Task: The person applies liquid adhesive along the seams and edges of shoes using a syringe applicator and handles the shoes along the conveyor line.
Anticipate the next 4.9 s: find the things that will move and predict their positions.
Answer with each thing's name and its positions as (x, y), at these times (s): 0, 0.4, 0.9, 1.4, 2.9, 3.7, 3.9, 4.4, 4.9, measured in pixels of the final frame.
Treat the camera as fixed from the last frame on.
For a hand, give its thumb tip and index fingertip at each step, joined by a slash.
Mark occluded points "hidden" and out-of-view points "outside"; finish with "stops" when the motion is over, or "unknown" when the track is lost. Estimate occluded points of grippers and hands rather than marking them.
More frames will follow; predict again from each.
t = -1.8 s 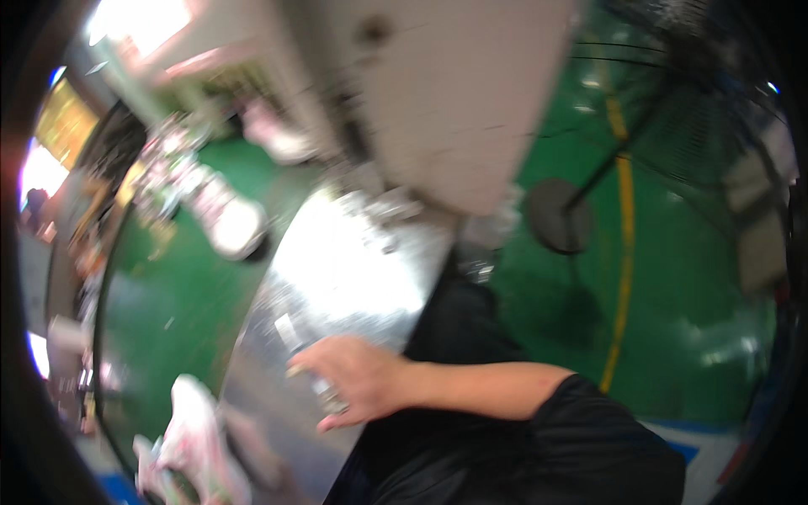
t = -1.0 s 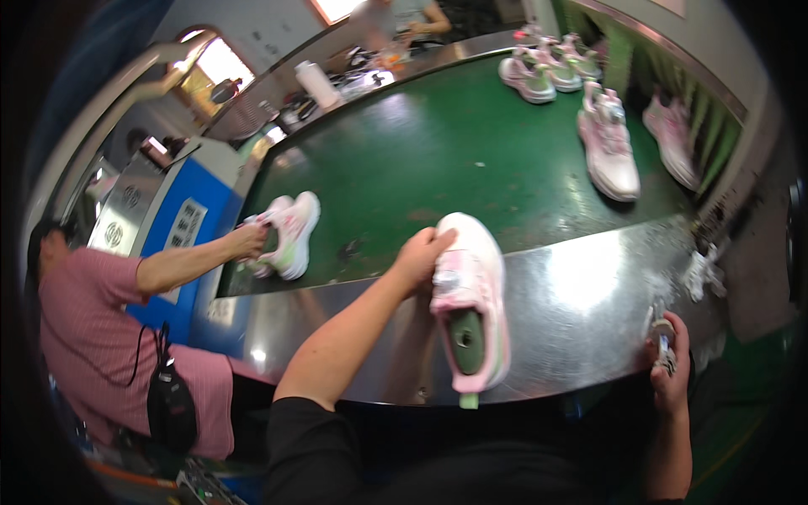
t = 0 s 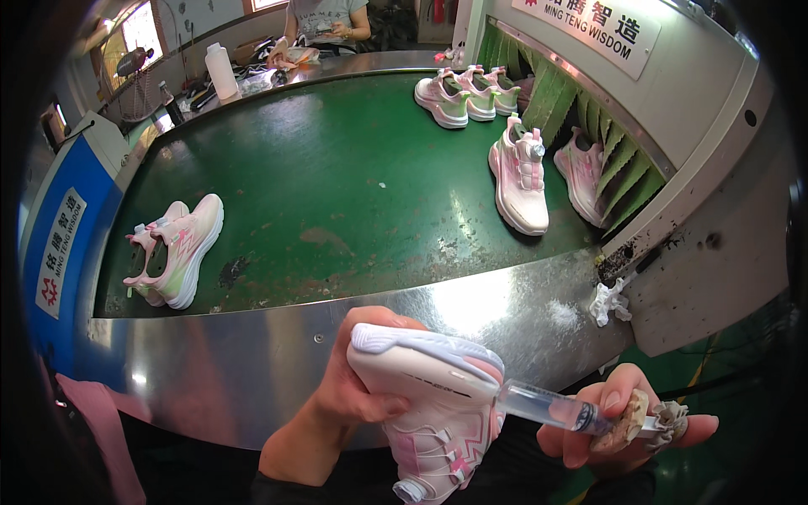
clear syringe applicator with padded plunger: (583, 417) (569, 432) (549, 425) (548, 405) (534, 448) (521, 431) (520, 414) (554, 339) (556, 345)
pink and white sneaker: (432, 404) (442, 408) (431, 416) (420, 392) (423, 372) (437, 374) (399, 377) stops
pink and white sneaker: (187, 250) (187, 250) (187, 250) (187, 250) (187, 250) (187, 250) (187, 250) (194, 251) (223, 172)
left hand: (405, 410)/(394, 316) (422, 430)/(411, 335) (417, 428)/(395, 334) (378, 379)/(369, 300) (316, 283)/(351, 269) (308, 406)/(302, 358) (252, 363)/(254, 350) (171, 302)/(159, 293) (202, 189)/(188, 183)
right hand: (711, 410)/(616, 399) (709, 437)/(598, 421) (695, 436)/(583, 410) (668, 431)/(568, 394) (616, 474)/(546, 446) (581, 480)/(521, 431) (564, 493)/(534, 418) (537, 395)/(558, 339) (533, 405)/(559, 349)

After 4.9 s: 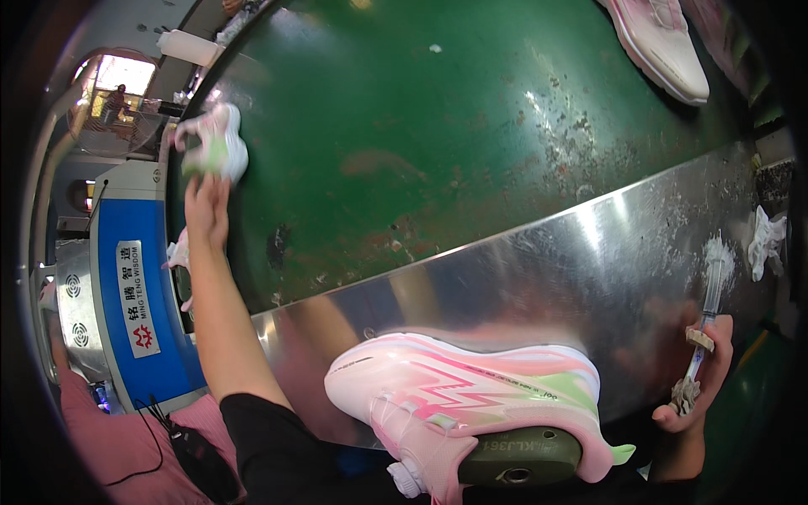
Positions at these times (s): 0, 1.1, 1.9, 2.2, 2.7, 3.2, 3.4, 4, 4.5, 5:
clear syringe applicator with padded plunger: (704, 322) (709, 372) (655, 477) (635, 483) (628, 479) (620, 478) (601, 474) (589, 484) (590, 504) outside
pink and white sneaker: (470, 410) (480, 429) (525, 457) (509, 455) (489, 441) (481, 419) (499, 422) (491, 432) (530, 431) (568, 451)
pink and white sneaker: (215, 145) (228, 107) stops
left hand: (208, 173)/(198, 171) (321, 380)/(349, 345) (321, 422)/(366, 367) (331, 437)/(351, 373) (354, 445)/(331, 384) (344, 432)/(309, 390) (363, 423)/(321, 374) (392, 444)/(387, 387) (459, 502)/(485, 444) (562, 469)/(578, 451)
right hand: (650, 417)/(706, 323) (648, 459)/(711, 367) unknown

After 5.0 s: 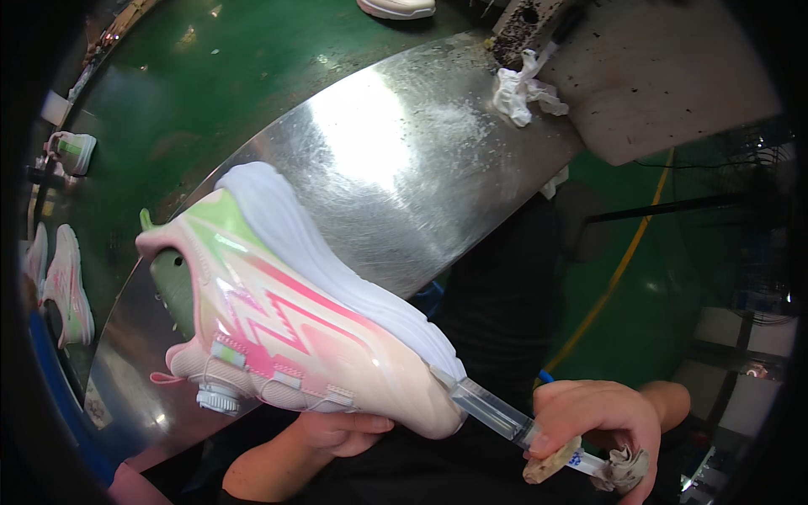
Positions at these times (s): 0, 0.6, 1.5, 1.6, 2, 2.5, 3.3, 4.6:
clear syringe applicator with padded plunger: (524, 432) (590, 418) (526, 394) (525, 394) (545, 391) (443, 156) (389, 173) (413, 162)
pink and white sneaker: (303, 309) (376, 293) (363, 238) (362, 239) (336, 220) (239, 236) outside outside
left hand: (381, 376)/(396, 355) (451, 363)/(453, 271) (432, 308)/(467, 265) (435, 306)/(468, 264) (432, 301)/(453, 255) (227, 383)/(248, 355) (124, 260)/(141, 248) (156, 218)/(162, 213)
right hand: outside/(530, 439) outside/(611, 439) (506, 480)/(516, 426) (505, 476)/(513, 425) (517, 476)/(539, 419) (401, 250)/(440, 152) (371, 236)/(404, 151) (374, 229)/(418, 145)

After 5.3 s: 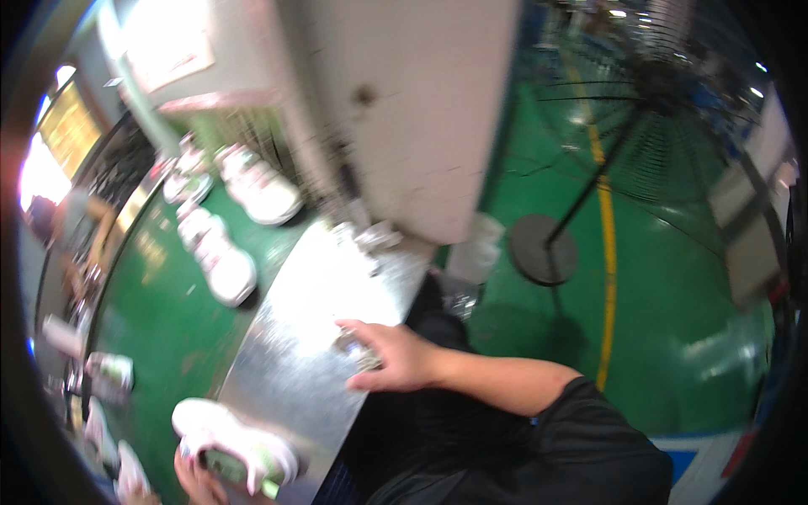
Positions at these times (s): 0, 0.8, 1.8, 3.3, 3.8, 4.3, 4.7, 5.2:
clear syringe applicator with padded plunger: (353, 347) (350, 358) (239, 465) (280, 430) (298, 440) (333, 455) (357, 452) (364, 451)
pink and white sneaker: (234, 444) (151, 453) (154, 480) (145, 416) (199, 427) (227, 435) (241, 432) (254, 436)
left hand: (205, 468)/(193, 451) (190, 431)/(184, 395) (247, 491)/(196, 444) (179, 454)/(201, 406) (176, 455)/(186, 413) (178, 454)/(183, 415) (197, 455)/(199, 420) (212, 468)/(208, 439)
right hand: (351, 386)/(339, 323) (402, 411)/(358, 337) (247, 459)/(214, 458) (336, 432)/(276, 422) (357, 453)/(299, 439) (394, 468)/(334, 457) (427, 468)/(358, 454) (438, 473)/(364, 452)

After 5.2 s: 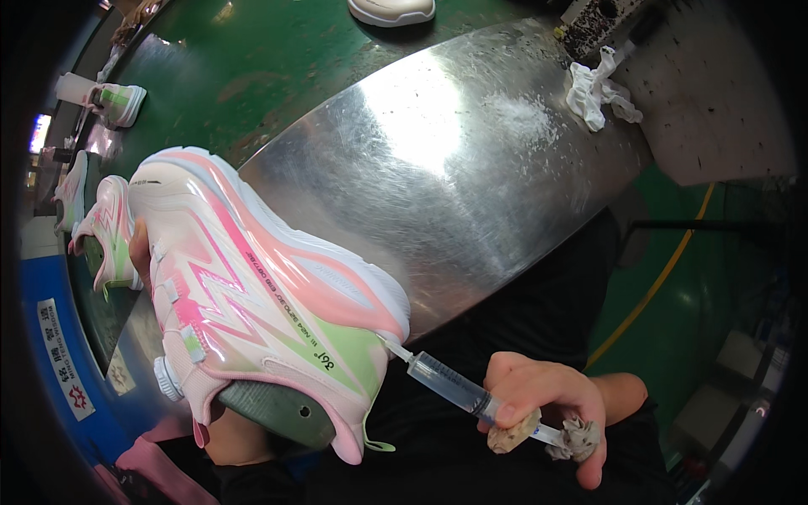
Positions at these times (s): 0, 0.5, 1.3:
clear syringe applicator with padded plunger: (486, 407) (471, 385) (427, 392)
pink and white sneaker: (265, 303) (243, 319) (249, 344)
left hand: (159, 326)/(173, 254) (159, 325)/(143, 289) (215, 428)/(233, 400)
right hand: (601, 488)/(499, 418) (574, 481)/(478, 399) (510, 504)/(426, 407)

